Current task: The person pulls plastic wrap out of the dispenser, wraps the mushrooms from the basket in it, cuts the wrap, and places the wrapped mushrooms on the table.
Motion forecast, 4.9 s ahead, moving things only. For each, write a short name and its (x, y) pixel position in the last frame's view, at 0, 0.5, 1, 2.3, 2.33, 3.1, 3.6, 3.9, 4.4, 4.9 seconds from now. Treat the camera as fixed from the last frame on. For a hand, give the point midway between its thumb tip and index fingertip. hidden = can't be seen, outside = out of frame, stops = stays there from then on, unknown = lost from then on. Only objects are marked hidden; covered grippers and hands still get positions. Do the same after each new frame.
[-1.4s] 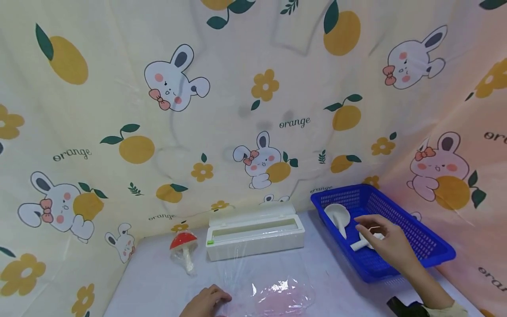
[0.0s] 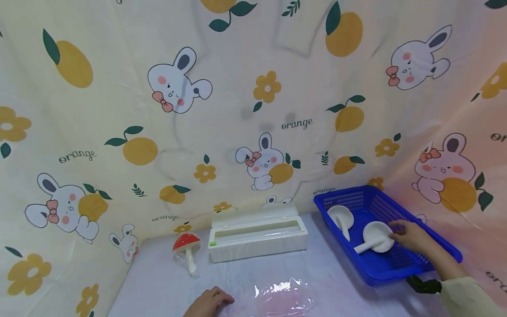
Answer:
red-capped toy mushroom with white stem: (376, 239) (376, 239) (376, 240) (356, 212) (355, 213) (306, 239) (291, 260) (286, 266) (274, 273) (271, 275)
right hand: (394, 231) (395, 235) (397, 233) (379, 211) (377, 211) (326, 233) (312, 254) (306, 262) (295, 268) (288, 269)

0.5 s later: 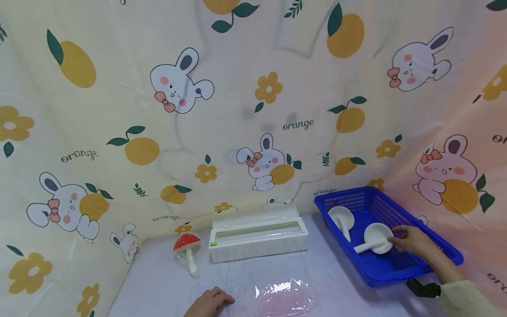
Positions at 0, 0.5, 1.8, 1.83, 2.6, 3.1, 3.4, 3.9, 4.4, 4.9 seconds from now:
red-capped toy mushroom with white stem: (377, 240) (377, 241) (357, 213) (356, 214) (307, 240) (292, 260) (287, 267) (274, 273) stops
left hand: (240, 313) (239, 313) (240, 313) (240, 313) (239, 311) (239, 311) (238, 311) (234, 316) (233, 312) (242, 281)
right hand: (395, 236) (397, 234) (380, 212) (377, 212) (327, 234) (313, 255) (307, 262) (296, 268) (289, 269) (288, 269)

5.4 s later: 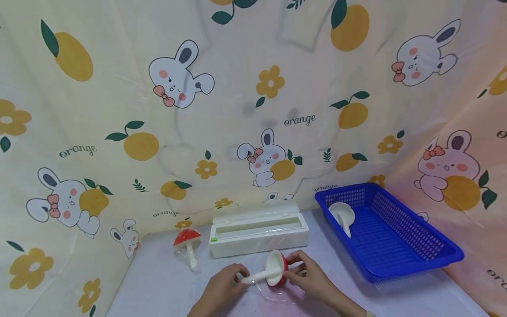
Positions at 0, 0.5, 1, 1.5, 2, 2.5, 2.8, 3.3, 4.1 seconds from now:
red-capped toy mushroom with white stem: (272, 270) (272, 269) (272, 270) (273, 268) (272, 266) (269, 261) (267, 253) (266, 242) (266, 215)
sheet of clear plastic wrap: (268, 287) (276, 288) (276, 287) (267, 269) (263, 263) (260, 258) (257, 253) (254, 245) (254, 223)
left hand: (253, 281) (254, 279) (254, 279) (254, 278) (255, 281) (250, 272) (247, 261) (246, 244) (246, 218)
right hand: (291, 266) (308, 292) (306, 292) (296, 260) (287, 252) (282, 248) (278, 252) (276, 241) (276, 216)

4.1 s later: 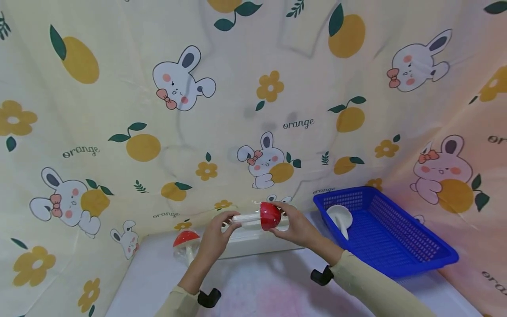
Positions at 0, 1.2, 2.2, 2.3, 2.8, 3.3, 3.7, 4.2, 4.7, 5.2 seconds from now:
red-capped toy mushroom with white stem: (265, 217) (263, 185) (262, 171) (262, 170) (263, 176) (266, 196) (268, 221) (271, 256) (271, 269) (270, 263)
sheet of clear plastic wrap: (253, 224) (254, 203) (252, 194) (253, 194) (253, 197) (255, 211) (254, 226) (257, 250) (259, 264) (258, 269)
left hand: (246, 219) (242, 188) (240, 175) (240, 175) (241, 182) (242, 202) (245, 226) (249, 259) (252, 273) (251, 265)
right hand: (275, 217) (272, 187) (273, 172) (273, 172) (274, 177) (276, 197) (280, 221) (281, 254) (282, 271) (281, 263)

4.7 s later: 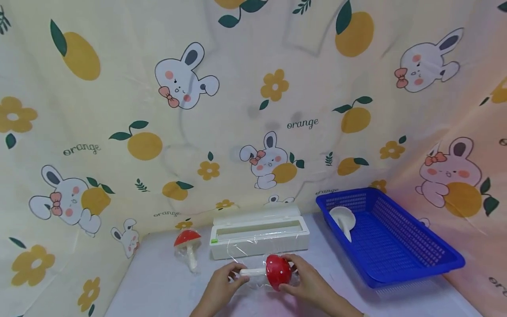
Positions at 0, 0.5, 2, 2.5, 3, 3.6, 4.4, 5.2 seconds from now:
red-capped toy mushroom with white stem: (273, 271) (272, 265) (269, 245) (269, 240) (270, 236) (272, 219) (268, 206) (271, 222)
sheet of clear plastic wrap: (261, 265) (259, 270) (258, 249) (258, 242) (258, 237) (259, 221) (256, 211) (258, 223)
left hand: (253, 274) (253, 267) (251, 252) (249, 243) (247, 235) (248, 220) (244, 208) (245, 225)
right hand: (284, 273) (283, 264) (280, 245) (281, 239) (284, 235) (285, 220) (282, 205) (285, 221)

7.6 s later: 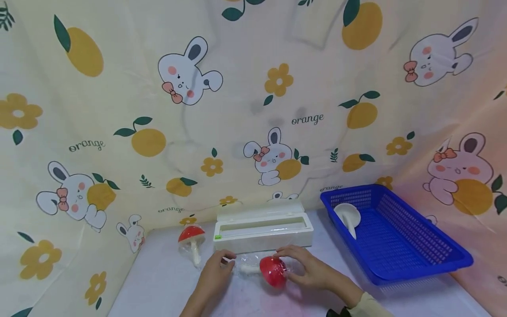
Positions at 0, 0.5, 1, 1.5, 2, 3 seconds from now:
left hand: (239, 260) (224, 240) (230, 234) stops
right hand: (283, 265) (280, 261) (270, 241) (261, 232) (249, 229) (237, 226)

